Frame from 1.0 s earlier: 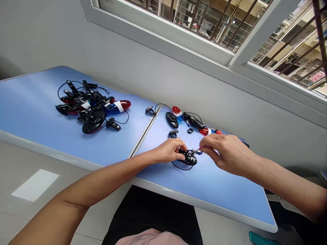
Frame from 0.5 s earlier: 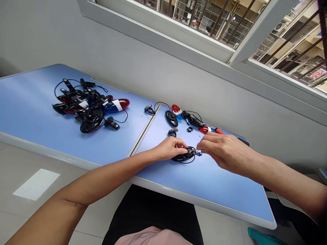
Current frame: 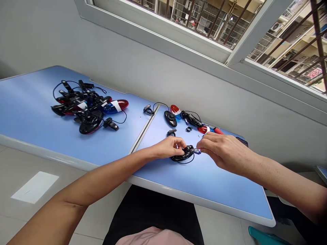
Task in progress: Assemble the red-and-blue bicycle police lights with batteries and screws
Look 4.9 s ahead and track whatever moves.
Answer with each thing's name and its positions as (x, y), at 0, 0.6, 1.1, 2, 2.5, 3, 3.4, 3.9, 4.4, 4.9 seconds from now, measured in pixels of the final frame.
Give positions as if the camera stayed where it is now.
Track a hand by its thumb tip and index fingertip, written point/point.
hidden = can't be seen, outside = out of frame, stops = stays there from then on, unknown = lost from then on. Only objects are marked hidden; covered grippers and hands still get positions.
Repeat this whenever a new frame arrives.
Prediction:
assembled oval bicycle light with black back and wired switch: (182, 154) (185, 155) (187, 157) (187, 163) (187, 164) stops
small screwdriver with clear and red handle: (198, 150) (200, 147) (203, 148) (204, 151) (208, 158) (208, 158) (210, 160) (207, 160) (208, 162) (207, 157)
left hand: (184, 154)/(186, 151) (184, 151)/(185, 152) (184, 154)/(185, 153) (186, 158)/(188, 157) (187, 170)/(189, 161) (188, 170)/(191, 159) (187, 169)/(191, 158) (187, 158)/(190, 159) (186, 159)/(189, 161) (187, 160)/(188, 161)
right hand: (205, 146)/(201, 152) (203, 146)/(200, 148) (208, 147)/(202, 150) (204, 148)/(206, 153) (211, 156)/(209, 160) (209, 154)/(211, 161) (212, 159)/(209, 161) (204, 157)/(205, 162) (205, 159)/(216, 166) (210, 156)/(210, 159)

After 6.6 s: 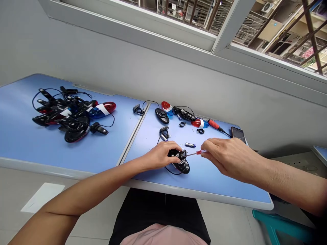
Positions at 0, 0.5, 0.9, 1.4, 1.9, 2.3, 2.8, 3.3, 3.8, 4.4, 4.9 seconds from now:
small screwdriver with clear and red handle: (199, 152) (201, 155) (195, 156) (198, 163) (196, 157) (196, 156) (197, 157) (196, 157) (197, 157) (210, 133) (207, 139)
left hand: (179, 160)/(183, 154) (180, 162)/(184, 156) (181, 166)/(185, 158) (182, 166)/(183, 160) (182, 166)/(184, 161) (181, 167)/(185, 161) (183, 167)/(185, 158) (183, 168)/(185, 159) (184, 165)/(185, 157) (187, 179)/(180, 151) (181, 164)/(175, 151)
right hand: (202, 151)/(209, 156) (202, 154)/(210, 156) (202, 153)/(208, 156) (211, 163)/(206, 170) (201, 153)/(211, 159) (204, 154)/(209, 159) (203, 156)/(210, 159) (201, 156)/(209, 159) (204, 151)/(215, 159) (215, 133)/(208, 139) (211, 139)/(205, 143)

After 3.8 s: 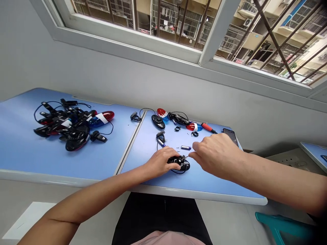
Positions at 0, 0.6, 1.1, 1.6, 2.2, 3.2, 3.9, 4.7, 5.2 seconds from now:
assembled oval bicycle light with black back and wired switch: (179, 163) (180, 165) (176, 161) (178, 160) (179, 161) (148, 90) (95, 59) (108, 117) hidden
small screwdriver with clear and red handle: (190, 156) (202, 134) (200, 140) (199, 140) (202, 141) (203, 138) (199, 136) hidden hidden
left hand: (180, 166)/(181, 158) (183, 178)/(175, 152) (177, 165)/(171, 154) (175, 161)/(175, 157) (180, 171)/(177, 153) (152, 101)/(140, 84) (100, 73)/(93, 55) (108, 123)/(110, 111) (136, 120)/(139, 114)
right hand: (195, 150)/(205, 157) (206, 134)/(201, 140) (203, 140)/(198, 144) (202, 140)/(198, 144) (204, 139)/(199, 144) (205, 137)/(200, 142) (202, 137)/(198, 140) unknown

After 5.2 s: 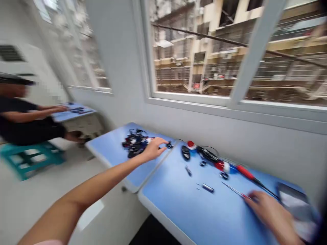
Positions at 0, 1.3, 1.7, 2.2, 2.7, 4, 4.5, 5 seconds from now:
open black oval light base with circuit board and wired switch: (185, 153) (185, 153) (191, 165) (194, 161) (191, 164) (192, 167) (191, 165) (193, 166)
blue and silver battery: (208, 188) (208, 188) (208, 188) (208, 188) (208, 188) (208, 188) (208, 188) (222, 185)
left hand: (167, 148)/(170, 145) (181, 146)/(184, 143) (179, 149)/(179, 148) (204, 171)/(207, 172) (201, 186)/(206, 174) (189, 173)/(195, 163) (191, 173)/(195, 164) (193, 163)/(195, 171)

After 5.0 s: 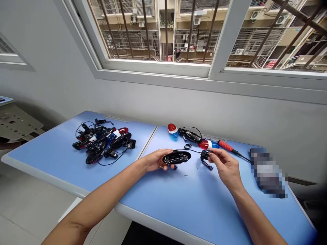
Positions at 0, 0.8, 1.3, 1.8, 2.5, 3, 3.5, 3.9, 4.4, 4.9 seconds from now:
open black oval light base with circuit board and wired switch: (177, 157) (184, 198) (182, 197) (183, 188) (184, 192) (184, 191) (184, 192) (184, 191) (184, 189) (183, 188)
blue and silver battery: (172, 165) (172, 165) (172, 165) (172, 165) (175, 163) (185, 185) (187, 196) (187, 194) (185, 191) (182, 191)
left hand: (175, 150)/(179, 156) (187, 190)/(190, 189) (186, 179)/(184, 198) (184, 177)/(185, 181) (174, 166)/(176, 165) (179, 192)/(182, 179) (175, 203)/(178, 188) (174, 202)/(176, 188) (173, 200)/(176, 186) (174, 198)/(176, 186)
right hand: (210, 154)/(209, 151) (211, 157)/(204, 158) (212, 161)/(201, 156) (192, 188)/(191, 183) (197, 171)/(194, 170) (190, 185)/(189, 185) (196, 193)/(198, 201) (198, 191)/(197, 201) (195, 188)/(196, 198) (197, 188)/(194, 200)

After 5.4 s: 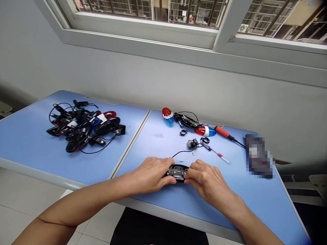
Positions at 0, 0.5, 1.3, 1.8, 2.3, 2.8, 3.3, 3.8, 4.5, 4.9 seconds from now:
left hand: (174, 180)/(172, 170) (174, 178)/(173, 171) (174, 177)/(177, 170) (169, 156)/(173, 153) (176, 145)/(178, 146) (177, 143)/(176, 144) (180, 131)/(182, 130) (177, 128)/(181, 131) (178, 129)/(176, 127) (174, 129)/(172, 130)
right hand: (188, 177)/(188, 182) (191, 179)/(191, 183) (193, 176)/(194, 177) (212, 154)/(208, 156) (216, 153)/(211, 155) (186, 163)/(180, 159) (188, 162)/(185, 163) (189, 161)/(186, 163) (190, 160)/(188, 162) (193, 156)/(189, 156)

